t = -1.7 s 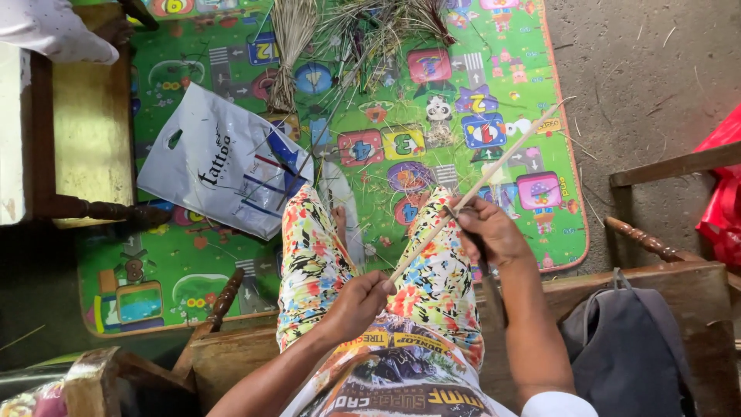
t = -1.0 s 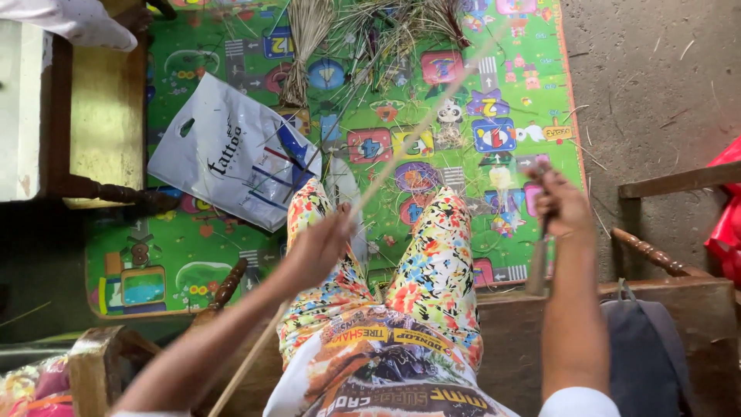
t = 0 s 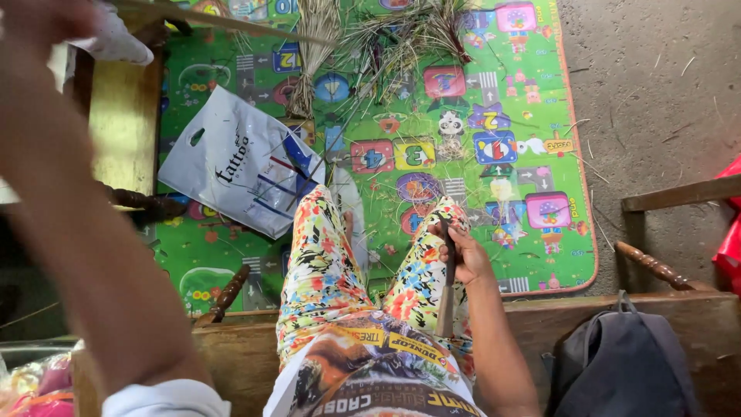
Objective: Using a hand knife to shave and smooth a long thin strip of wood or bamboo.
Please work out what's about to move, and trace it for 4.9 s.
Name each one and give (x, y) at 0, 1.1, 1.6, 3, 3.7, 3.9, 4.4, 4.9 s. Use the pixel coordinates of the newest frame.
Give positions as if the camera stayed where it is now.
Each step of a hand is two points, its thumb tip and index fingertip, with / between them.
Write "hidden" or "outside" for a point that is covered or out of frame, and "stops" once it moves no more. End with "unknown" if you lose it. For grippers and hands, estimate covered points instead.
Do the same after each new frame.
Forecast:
long thin bamboo strip: hidden (453, 229) (462, 228) (371, 276) (415, 253) (406, 257) (347, 280) (331, 282)
hand knife with wooden handle: (449, 276) (468, 267) (455, 288) (461, 286) (446, 298) (450, 299) (484, 273) (500, 263)
right hand: (448, 229)/(439, 222) (467, 221)/(469, 215) (443, 240)/(445, 231) (450, 245)/(449, 236) (430, 252)/(433, 245) (432, 251)/(435, 244) (475, 228)/(476, 222) (494, 214)/(494, 208)

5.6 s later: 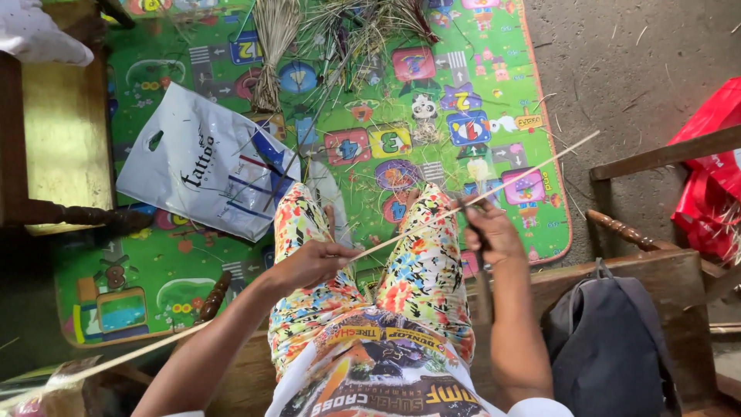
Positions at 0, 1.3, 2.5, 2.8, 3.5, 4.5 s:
long thin bamboo strip: (330, 266) (446, 212) (385, 247) (351, 257) (312, 277) (364, 232)
hand knife with wooden handle: (480, 262) (507, 235) (503, 246) (448, 264) (496, 243) (443, 251)
left hand: (342, 262)/(357, 255) (326, 252)/(329, 259) (297, 284)/(301, 296) (385, 252)/(388, 250) (313, 277)/(323, 279) (376, 237)/(378, 240)
right hand: (467, 210)/(468, 199) (504, 189)/(507, 186) (495, 200)/(492, 190) (432, 218)/(429, 208) (488, 194)/(485, 182) (431, 202)/(436, 200)

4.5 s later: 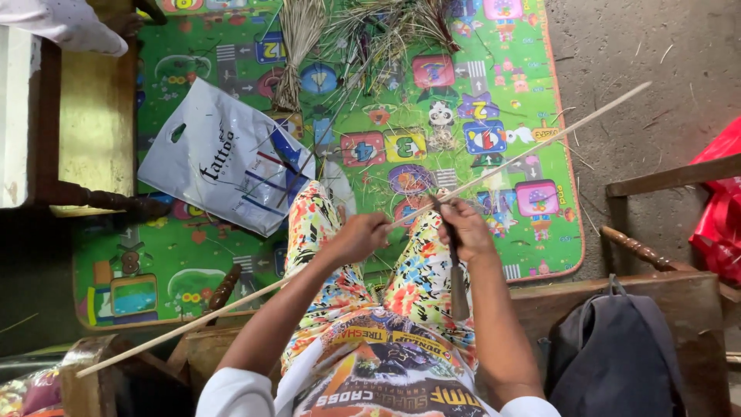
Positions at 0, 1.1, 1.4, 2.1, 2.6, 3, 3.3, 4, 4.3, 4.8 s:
long thin bamboo strip: (376, 232) (408, 233) (381, 249) (363, 248) (356, 255) (342, 274) (301, 290) (317, 293) (324, 299) (364, 267)
hand knife with wooden handle: (454, 255) (481, 245) (510, 238) (463, 252) (471, 247) (505, 229) (542, 220) (520, 233) (513, 233) (457, 282)
left hand: (389, 237)/(390, 240) (356, 265)/(362, 263) (307, 292)/(314, 282) (394, 241)/(391, 241) (374, 254)/(381, 250) (326, 286)/(337, 280) (278, 305)/(289, 300) (296, 305)/(292, 322) (303, 303)/(317, 324) (403, 255)/(401, 262)
right hand: (445, 206)/(449, 205) (476, 198)/(473, 190) (507, 192)/(501, 184) (451, 199)/(451, 190) (461, 198)/(460, 187) (508, 179)/(506, 173) (552, 169)/(552, 165) (530, 186)/(528, 175) (528, 192)/(533, 184) (444, 236)/(444, 223)

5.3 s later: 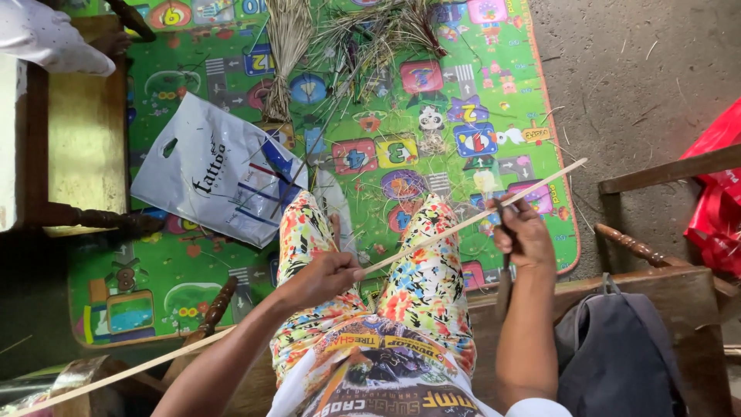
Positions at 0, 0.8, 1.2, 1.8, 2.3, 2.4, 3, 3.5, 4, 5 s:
long thin bamboo strip: (318, 290) (319, 282) (320, 280) (268, 289) (310, 282) (303, 284) (286, 279) (315, 286) (339, 289) (401, 146)
hand knife with wooden handle: (507, 259) (441, 282) (468, 267) (562, 240) (467, 263) (488, 258) (527, 249) (457, 283) (500, 280) (493, 285)
left hand: (358, 274)/(361, 282) (384, 253)/(379, 259) (372, 257)/(371, 268) (300, 283)/(301, 286) (361, 260)/(358, 263) (353, 264)/(349, 268) (315, 274)/(311, 277) (392, 253)/(390, 258) (401, 262)/(400, 267) (472, 129)/(479, 122)
right hand: (504, 211)/(503, 197) (422, 238)/(419, 224) (455, 222)/(450, 208) (570, 193)/(575, 186) (457, 213)/(456, 205) (483, 204)/(482, 195) (542, 200)/(532, 181) (447, 231)/(441, 217) (498, 233)/(498, 218) (492, 240)/(485, 238)

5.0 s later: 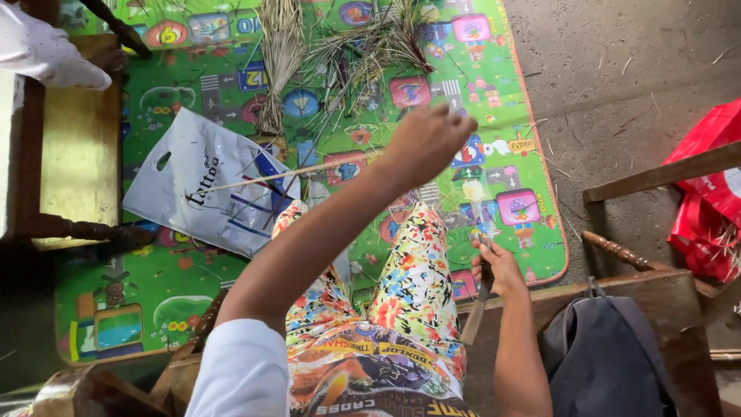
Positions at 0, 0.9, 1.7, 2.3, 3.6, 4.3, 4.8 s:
long thin bamboo strip: (388, 153) (438, 188) (484, 198) (382, 257) (558, 137) (526, 174) (452, 206)
hand knife with wooden handle: (483, 290) (433, 258) (451, 259) (463, 260) (452, 291) (494, 260) (453, 275)
left hand: (454, 135)/(461, 129) (356, 207)/(362, 204) (344, 246)/(350, 237) (352, 269)/(359, 277) (394, 262)/(394, 261) (313, 300)/(314, 308) (381, 249)/(388, 262)
right hand: (481, 245)/(474, 243) (438, 209)/(434, 197) (453, 213)/(454, 210) (460, 213)/(464, 203) (429, 245)/(428, 234) (478, 211)/(473, 203) (435, 224)/(433, 214)

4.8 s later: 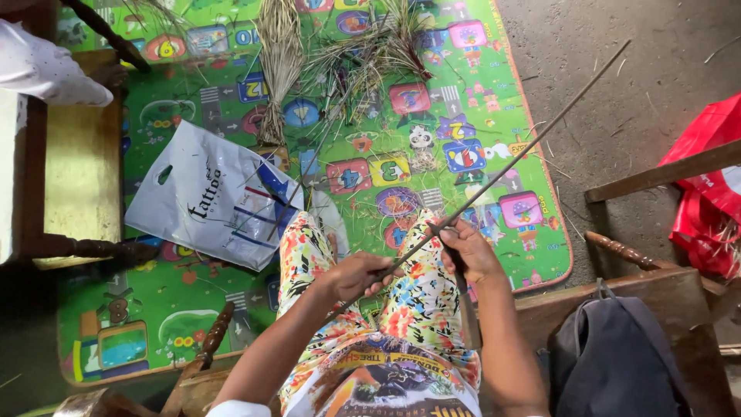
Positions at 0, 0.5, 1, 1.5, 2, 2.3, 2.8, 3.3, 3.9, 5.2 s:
long thin bamboo strip: (457, 214) (511, 182) (416, 258) (387, 257) (399, 262) (384, 271) (339, 248) (411, 242) (483, 223) (382, 272)
hand knife with wooden handle: (461, 284) (460, 293) (524, 269) (454, 290) (511, 278) (548, 268) (574, 261) (446, 283) (496, 270) (455, 292)
left hand: (388, 260)/(396, 272) (400, 263)/(399, 268) (328, 298)/(327, 304) (411, 252)/(413, 255) (394, 260)/(400, 265) (366, 274)/(374, 279) (327, 253)/(333, 263) (414, 240)/(416, 244) (356, 278)/(353, 283) (295, 320)/(288, 332)
right hand: (441, 233)/(439, 223) (439, 246)/(436, 233) (516, 217)/(515, 206) (439, 241)/(439, 229) (496, 228)/(498, 215) (542, 212)/(542, 200) (589, 207)/(591, 199) (444, 230)/(442, 223) (492, 220)/(496, 217) (444, 247)/(445, 245)

